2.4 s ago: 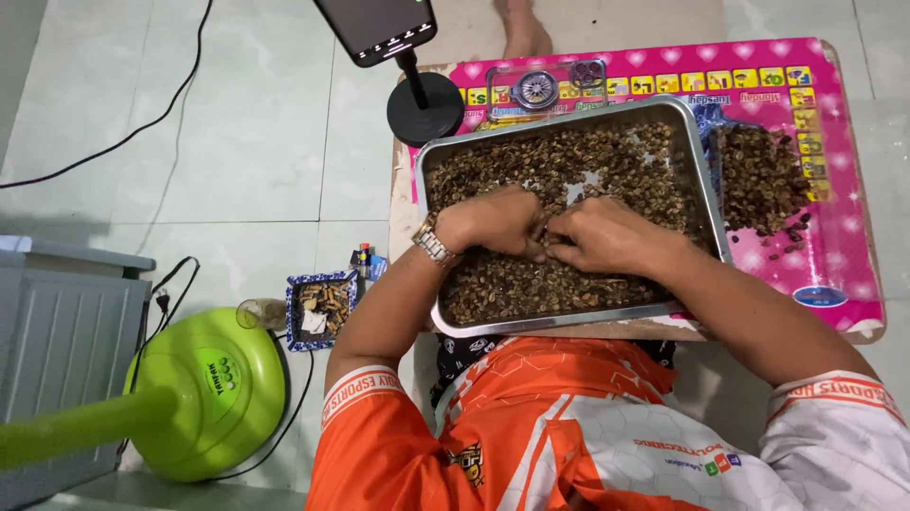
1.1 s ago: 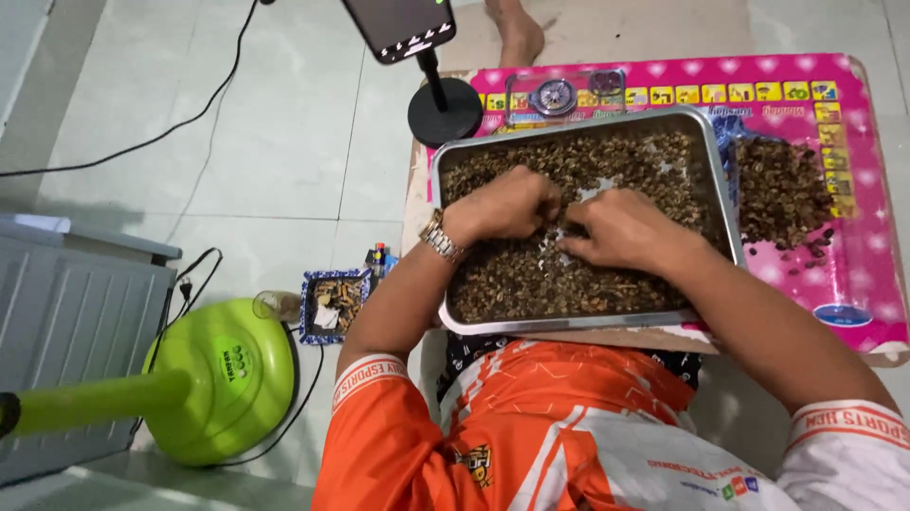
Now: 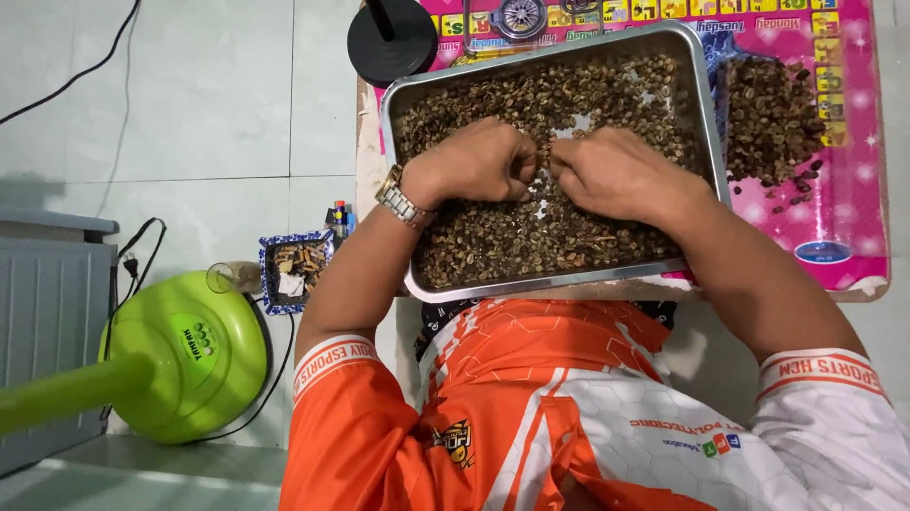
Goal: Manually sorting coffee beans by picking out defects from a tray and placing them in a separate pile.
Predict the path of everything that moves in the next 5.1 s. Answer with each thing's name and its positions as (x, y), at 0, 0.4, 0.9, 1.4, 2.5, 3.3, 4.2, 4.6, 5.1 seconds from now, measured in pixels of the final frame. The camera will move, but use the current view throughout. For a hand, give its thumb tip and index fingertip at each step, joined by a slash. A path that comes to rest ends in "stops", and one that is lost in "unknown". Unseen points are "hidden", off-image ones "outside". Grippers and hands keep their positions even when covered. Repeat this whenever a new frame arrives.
left hand: (524, 197)/(520, 185) (520, 197)/(517, 195) (511, 153)/(517, 158) (485, 199)/(465, 191) (509, 200)/(508, 193) (524, 193)/(532, 173) (577, 67)/(608, 75) (494, 139)/(487, 115) (550, 163)/(519, 104)
right hand: (567, 170)/(566, 175) (561, 197)/(558, 186) (571, 167)/(567, 178) (539, 192)/(537, 192) (543, 202)/(542, 183) (553, 185)/(581, 164) (611, 90)/(600, 108) (763, 69)/(772, 91) (591, 123)/(604, 77)

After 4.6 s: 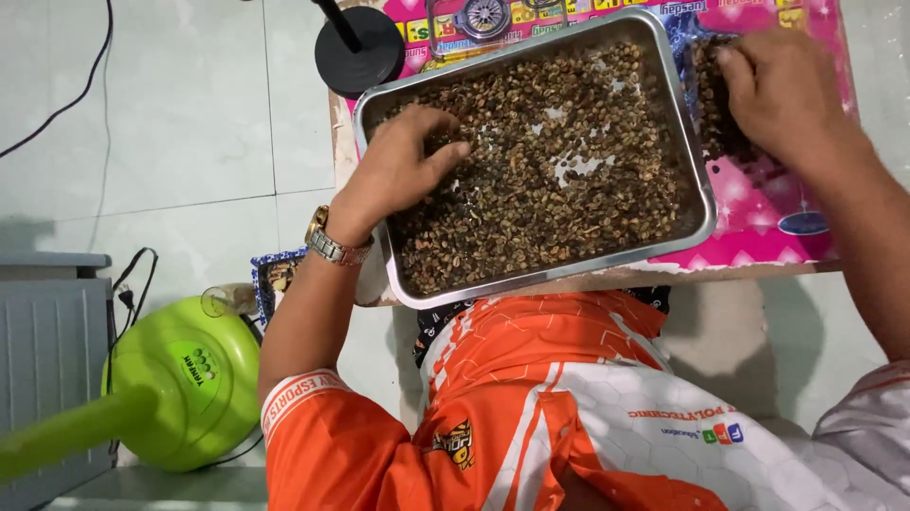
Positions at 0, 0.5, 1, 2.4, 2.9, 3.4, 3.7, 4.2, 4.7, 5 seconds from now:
left hand: (461, 152)/(453, 128) (522, 169)/(487, 112) (508, 141)/(489, 99) (509, 194)/(521, 185) (486, 183)/(494, 172) (488, 143)/(497, 133) (485, 147)/(492, 148) (499, 177)/(500, 177) (494, 153)/(494, 153) (494, 183)/(498, 175)
right hand: (734, 52)/(746, 73) (561, 125)/(571, 76) (533, 121)/(529, 78) (550, 195)/(523, 151) (539, 171)/(532, 144) (533, 161)/(531, 164) (556, 155)/(542, 160) (540, 178)/(536, 172) (556, 146)/(549, 150) (544, 176)/(537, 166)

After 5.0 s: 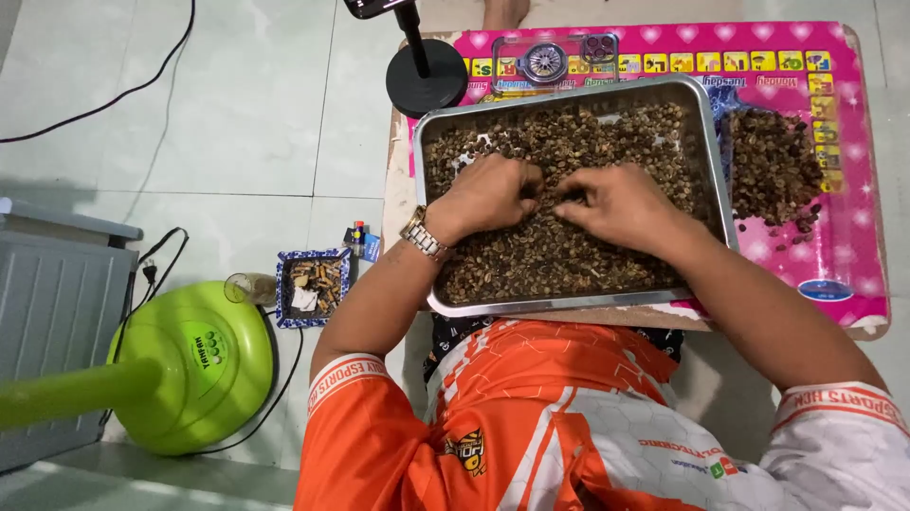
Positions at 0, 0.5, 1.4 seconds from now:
left hand: (529, 207)/(532, 201) (529, 174)/(534, 177) (539, 188)/(537, 195)
right hand: (577, 206)/(570, 197) (576, 187)/(580, 196) (586, 193)/(585, 204)

